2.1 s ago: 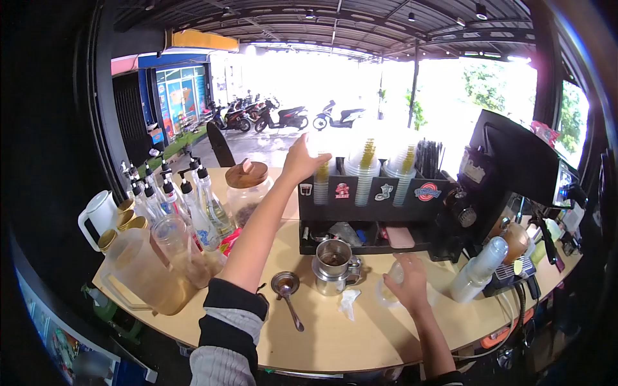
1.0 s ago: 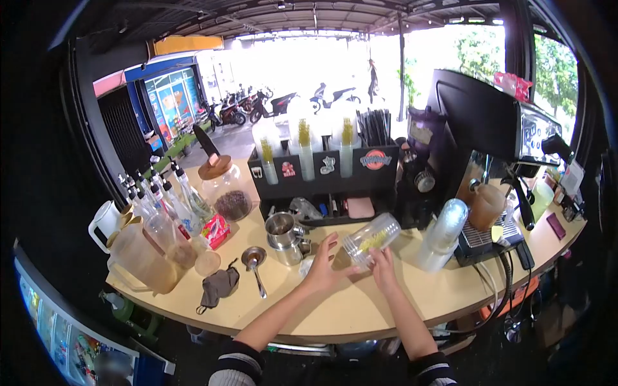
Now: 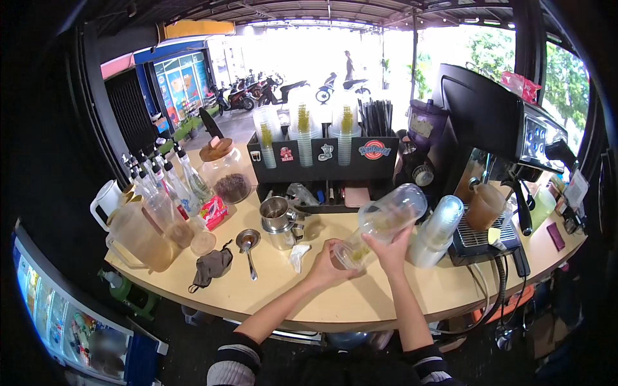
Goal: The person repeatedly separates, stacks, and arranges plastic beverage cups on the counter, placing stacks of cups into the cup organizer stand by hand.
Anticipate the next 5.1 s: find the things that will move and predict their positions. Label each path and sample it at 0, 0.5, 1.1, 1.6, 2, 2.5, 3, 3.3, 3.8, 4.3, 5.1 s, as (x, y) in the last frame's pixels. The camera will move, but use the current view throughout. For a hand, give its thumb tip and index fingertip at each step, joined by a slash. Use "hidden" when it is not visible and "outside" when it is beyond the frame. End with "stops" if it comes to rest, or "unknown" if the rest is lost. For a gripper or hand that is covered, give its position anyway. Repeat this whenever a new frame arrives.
clear plastic cup with yellow print: (393, 212) (333, 218) (282, 225) (290, 222) (291, 223) (296, 228) (298, 230) (298, 230) (275, 195) (240, 97) (263, 121)
clear plastic cup with yellow print: (353, 251) (328, 257) (338, 253) (338, 253) (338, 253) (338, 253) (338, 253) (338, 253) (338, 253) (337, 229) (332, 224)
left hand: (357, 272)/(342, 242) (336, 265)/(332, 235) (280, 246)/(264, 206) (278, 226)/(269, 206) (287, 245)/(274, 207) (292, 250)/(279, 211) (292, 253)/(284, 213) (295, 251)/(282, 208) (264, 200)/(251, 184) (250, 98)/(232, 78) (268, 121)/(258, 102)
right hand: (366, 235)/(403, 208) (338, 252)/(353, 200) (316, 221)/(312, 216) (322, 218)/(314, 219) (320, 238)/(311, 224) (324, 211)/(318, 210) (324, 209)/(319, 213) (325, 211)/(319, 214) (318, 218)/(320, 204) (333, 231)/(340, 209) (330, 229)/(337, 202)

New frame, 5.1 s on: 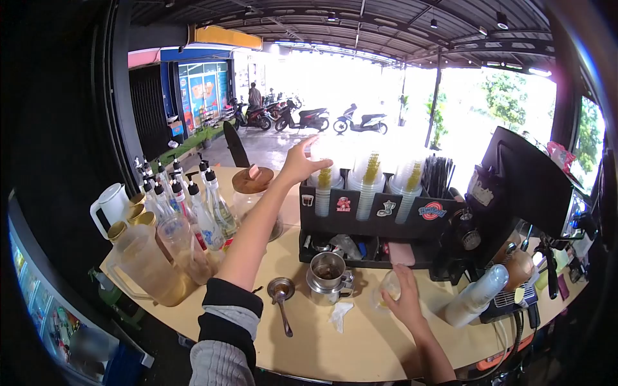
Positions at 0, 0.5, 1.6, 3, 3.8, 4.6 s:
clear plastic cup with yellow print: (389, 289) (394, 288) (407, 302) (402, 312) (342, 223) (322, 153)
left hand: (332, 163)/(318, 137) (332, 189)/(311, 159) (386, 322)/(381, 282) (388, 339)/(388, 295) (340, 233)/(303, 196) (326, 153)/(318, 126)
right hand: (385, 292)/(396, 266) (384, 299)/(413, 268) (436, 308)/(428, 297) (435, 322)/(427, 314) (405, 306)/(405, 288) (366, 304)/(370, 289)

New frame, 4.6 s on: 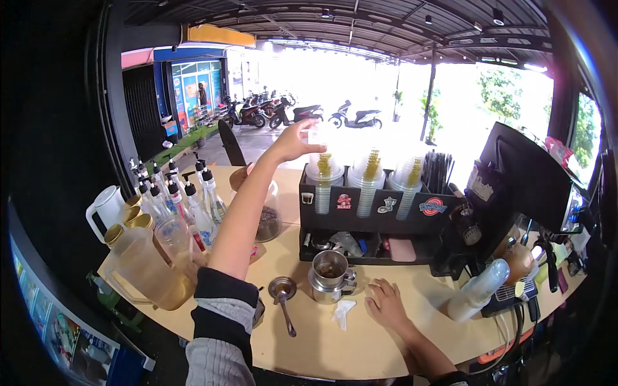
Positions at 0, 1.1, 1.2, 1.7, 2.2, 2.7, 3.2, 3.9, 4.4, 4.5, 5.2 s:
clear plastic cup: (492, 275) (492, 275) (492, 275) (484, 286) (487, 279) (454, 292) (444, 303) (403, 275) (370, 177) (355, 146) (325, 147)
stack of clear plastic cups: (473, 296) (473, 296) (473, 296) (470, 307) (459, 316) (471, 308) stops
left hand: (326, 150)/(317, 123) (449, 314)/(450, 283) (459, 319)/(458, 285) (473, 318)/(468, 281) (463, 325)/(458, 284) (458, 306)/(446, 275) (441, 324)/(430, 282) (395, 318)/(373, 261) (318, 208)/(298, 184) (308, 190)/(289, 168) (314, 191)/(293, 164)
right hand: (369, 301)/(372, 287) (443, 318)/(445, 322) (468, 322)/(470, 324) (479, 319)/(499, 299) (475, 309)/(502, 273) (463, 321)/(492, 285) (452, 312)/(470, 278) (418, 277)/(423, 254) (372, 197)/(398, 154) (353, 158)/(373, 116) (316, 148)/(322, 122)

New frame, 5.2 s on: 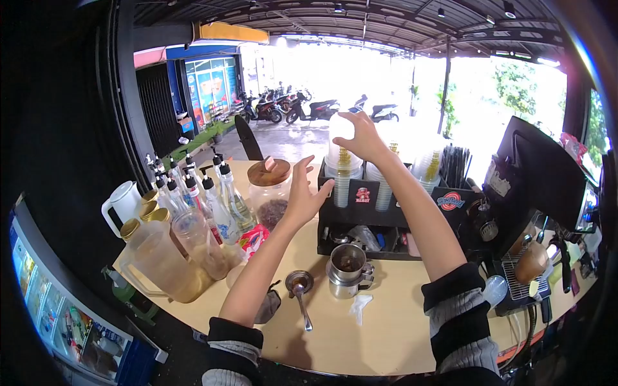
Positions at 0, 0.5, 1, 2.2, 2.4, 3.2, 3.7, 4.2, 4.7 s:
clear plastic cup with yellow print: (494, 289) (494, 289) (494, 289) (474, 293) (474, 292) (438, 275) (409, 275) (407, 274) (412, 219)
stack of clear plastic cups: (490, 294) (490, 294) (490, 294) (467, 304) (457, 311) (467, 308) stops
left hand: (333, 184)/(312, 157) (335, 190)/(313, 161) (361, 220)/(346, 185) (460, 326)/(460, 292) (459, 325)/(458, 293) (434, 284)/(418, 242) (393, 271)/(388, 253) (393, 269)/(390, 255) (410, 217)/(381, 190)
right hand: (335, 141)/(340, 114) (338, 146)/(344, 114) (351, 173)/(364, 130) (451, 326)/(480, 289) (451, 321)/(479, 288) (475, 282)/(466, 265) (447, 285)/(434, 278) (441, 286)/(431, 277) (459, 256)/(452, 248)

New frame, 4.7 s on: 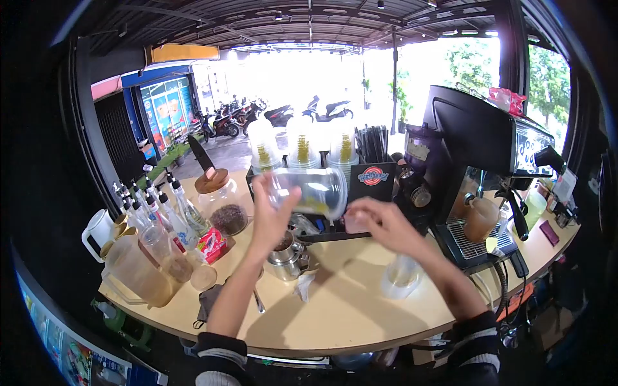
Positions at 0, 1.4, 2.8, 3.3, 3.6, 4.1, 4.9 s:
clear plastic cup with yellow print: (307, 192) (346, 135) stops
clear plastic cup with yellow print: (404, 272) (404, 272) (406, 260) (413, 246) (360, 259) (315, 257) (305, 246)
left hand: (298, 189)/(275, 173) (353, 138)/(329, 110) (404, 294)/(395, 261) (395, 284)/(374, 239) (359, 272)/(332, 229) (313, 280)/(294, 241) (291, 243)/(280, 233)
right hand: (358, 217)/(353, 212) (367, 160)/(358, 142) (397, 292)/(419, 247) (415, 272)/(429, 225) (385, 285)/(389, 233) (350, 251)/(339, 255) (332, 260)/(324, 257)

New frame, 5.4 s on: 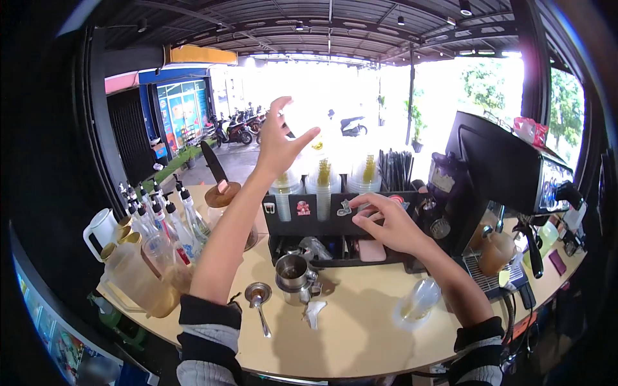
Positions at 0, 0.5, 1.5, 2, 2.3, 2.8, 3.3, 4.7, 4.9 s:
clear plastic cup with yellow print: (303, 125) (322, 152) (325, 162) (325, 162) (325, 162) (325, 162) (325, 162) (325, 162) hidden
clear plastic cup with yellow print: (421, 298) (421, 298) (421, 298) (423, 298) (424, 296) (441, 277) (359, 269) (335, 236) (335, 169)
left hand: (317, 131)/(288, 98) (331, 156)/(315, 130) (397, 326)/(399, 290) (414, 329)/(410, 288) (414, 329)/(411, 287) (418, 316)/(411, 263) (350, 281)/(332, 250) (324, 243)/(304, 216) (333, 179)/(305, 149)
right hand: (357, 220)/(355, 206) (347, 237)/(344, 220) (425, 313)/(459, 284) (404, 326)/(432, 289) (405, 323)/(434, 285) (430, 300)/(457, 259) (383, 296)/(394, 261) (378, 234)/(371, 236) (391, 200)/(387, 192)

